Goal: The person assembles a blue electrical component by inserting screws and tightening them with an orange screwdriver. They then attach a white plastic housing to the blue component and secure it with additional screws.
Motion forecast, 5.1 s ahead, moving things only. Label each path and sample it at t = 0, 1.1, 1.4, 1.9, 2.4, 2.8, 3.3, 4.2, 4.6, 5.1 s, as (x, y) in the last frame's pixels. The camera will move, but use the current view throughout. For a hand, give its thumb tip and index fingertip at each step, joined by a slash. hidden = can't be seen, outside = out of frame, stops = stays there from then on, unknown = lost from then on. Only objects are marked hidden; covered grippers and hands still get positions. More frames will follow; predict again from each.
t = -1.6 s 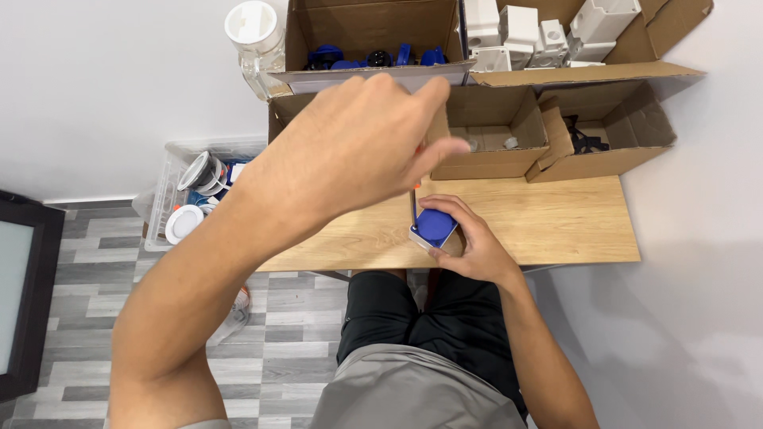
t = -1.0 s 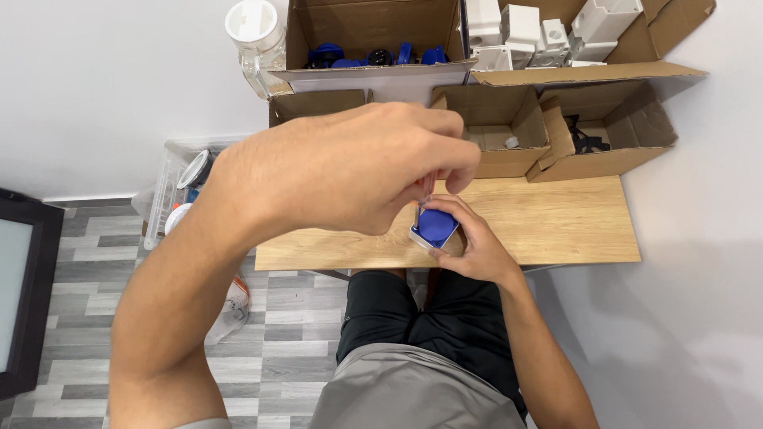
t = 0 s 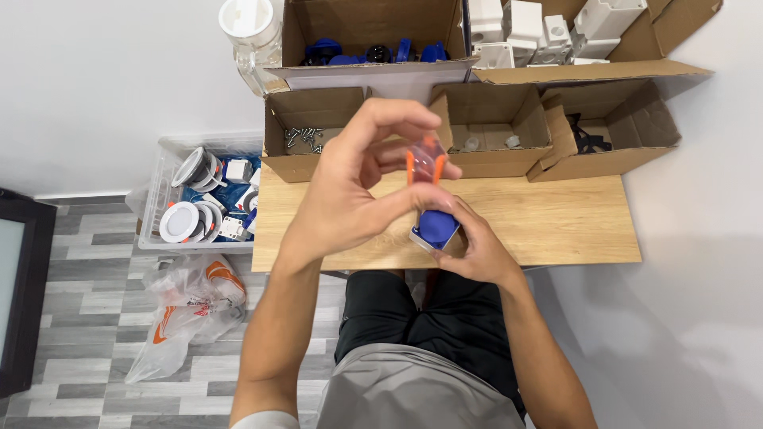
orange screwdriver: (424, 173) (425, 153) (412, 175) (428, 171) (429, 196) (414, 221) (258, 145) (274, 109) (281, 111) (233, 145)
blue socket with white housing: (436, 231) (436, 230) (434, 232) (435, 233) (435, 235) (440, 237) (435, 237) (431, 216) stops
small metal screw: (416, 230) (416, 225) (417, 226) (418, 228) (417, 230) (417, 232) (417, 233) (411, 203) stops
left hand: (449, 202)/(434, 126) (404, 130)/(460, 167) (392, 172)/(436, 167) (402, 150)/(460, 180) (413, 174)/(453, 189) (398, 215)/(436, 219) (265, 161)/(265, 120) (284, 119)/(250, 92) (294, 121)/(262, 96) (255, 147)/(192, 140)
right hand: (434, 250)/(429, 205) (431, 251)/(424, 209) (433, 253)/(425, 210) (432, 253)/(427, 214) (430, 253)/(423, 212) (431, 258)/(423, 216) (428, 257)/(419, 216) (417, 251)/(427, 193) stops

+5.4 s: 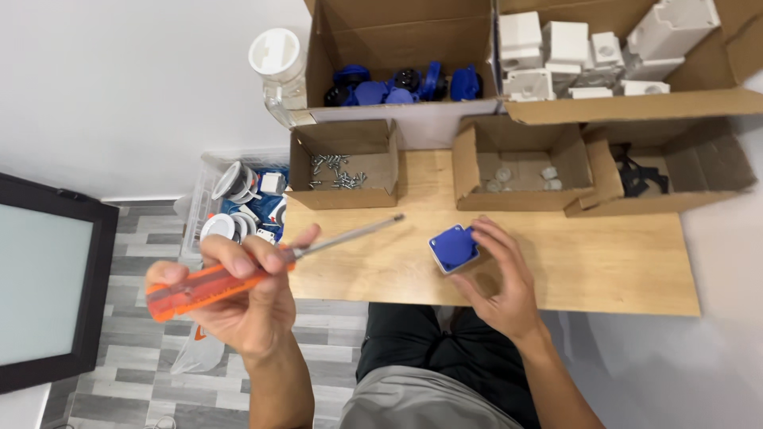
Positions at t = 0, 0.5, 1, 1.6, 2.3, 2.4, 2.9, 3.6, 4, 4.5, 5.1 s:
orange screwdriver: (272, 265) (375, 323) (375, 326) (375, 328) (380, 322) (380, 321) (386, 315) (408, 324) (522, 369) (558, 250) (514, 239)
small metal screw: (399, 218) (469, 328) (470, 333) (474, 338) (479, 336) (480, 336) (482, 334) (453, 371) (461, 339) (474, 289) (473, 289)
left hand: (271, 274)/(192, 277) (372, 330)/(328, 307) (365, 332)/(321, 308) (365, 333)/(320, 307) (368, 325)/(327, 300) (369, 324)/(327, 298) (373, 316)/(366, 298) (409, 335)/(418, 333) (490, 362)/(501, 353) (467, 268)/(481, 240) (474, 266)/(478, 246)
right hand: (453, 280)/(473, 235) (472, 337)/(470, 315) (478, 338)/(474, 328) (485, 337)/(481, 332) (481, 340)/(480, 335) (481, 340)/(483, 337) (484, 340)/(486, 339) (501, 360)/(506, 320) (545, 382)/(530, 355) (565, 239)/(606, 189) (528, 239)/(519, 165)

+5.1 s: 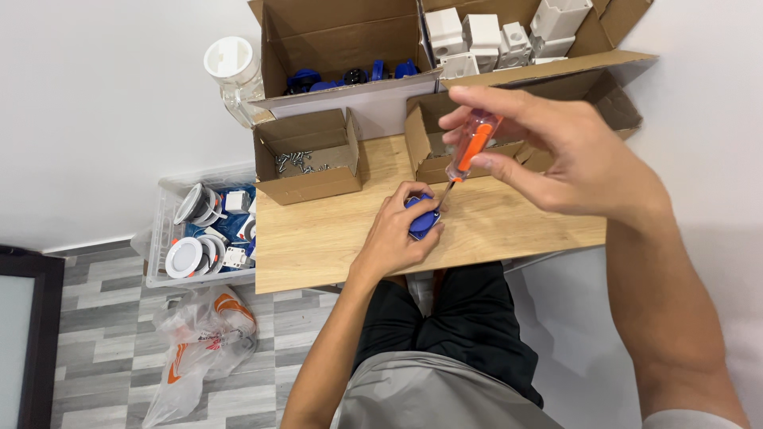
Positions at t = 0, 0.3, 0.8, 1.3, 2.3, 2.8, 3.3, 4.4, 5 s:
orange screwdriver: (463, 161) (462, 154) (451, 153) (459, 152) (455, 156) (451, 149) (453, 152) (450, 153) (446, 157)
right hand: (474, 162)/(455, 95) (440, 154)/(452, 90) (422, 153)/(431, 99) (443, 167)/(440, 96) (444, 167)/(423, 108) (417, 143)/(430, 100) (433, 166)/(426, 105) (422, 167)/(417, 99) (455, 167)/(412, 113)

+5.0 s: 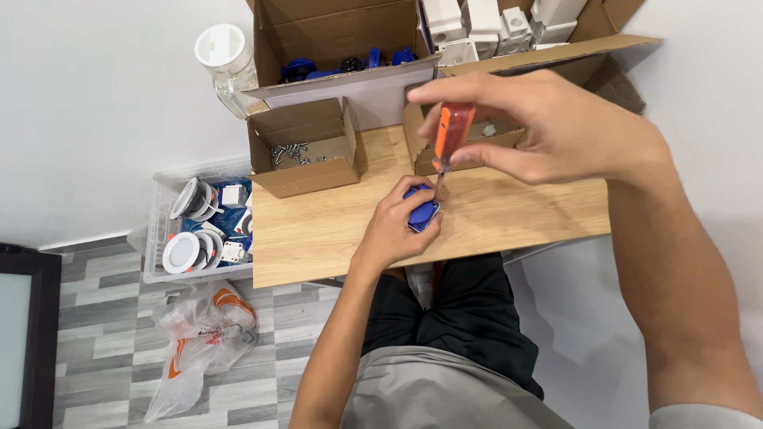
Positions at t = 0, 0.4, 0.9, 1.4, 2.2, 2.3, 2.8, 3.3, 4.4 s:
orange screwdriver: (447, 145) (452, 144) (444, 145) (449, 142) (501, 99) (472, 88) (348, 104) (342, 111) (445, 135)
small metal screw: hidden hidden hidden hidden hidden hidden hidden (280, 127) (337, 134)
left hand: (441, 215)/(439, 198) (441, 215)/(441, 197) (441, 214)/(443, 198) (441, 212)/(437, 194) (449, 212)/(425, 186) (449, 213)/(424, 187) (441, 209)/(422, 184) (440, 207)/(422, 186) (344, 138)/(332, 129)
right hand: (457, 156)/(412, 99) (418, 156)/(417, 87) (454, 144)/(404, 94) (435, 165)/(427, 95) (544, 89)/(555, 51) (519, 78)/(536, 36) (370, 113)/(382, 84) (360, 121)/(370, 95) (472, 145)/(517, 126)

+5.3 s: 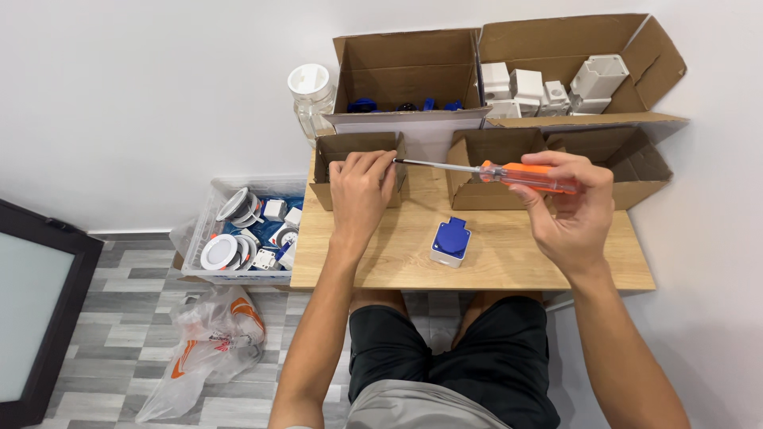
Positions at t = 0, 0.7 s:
orange screwdriver: (491, 173) (563, 199)
small metal screw: (395, 160) (462, 239)
left hand: (390, 164)/(397, 156) (465, 246)/(467, 240)
right hand: (510, 182)/(555, 171) (588, 211)/(636, 131)

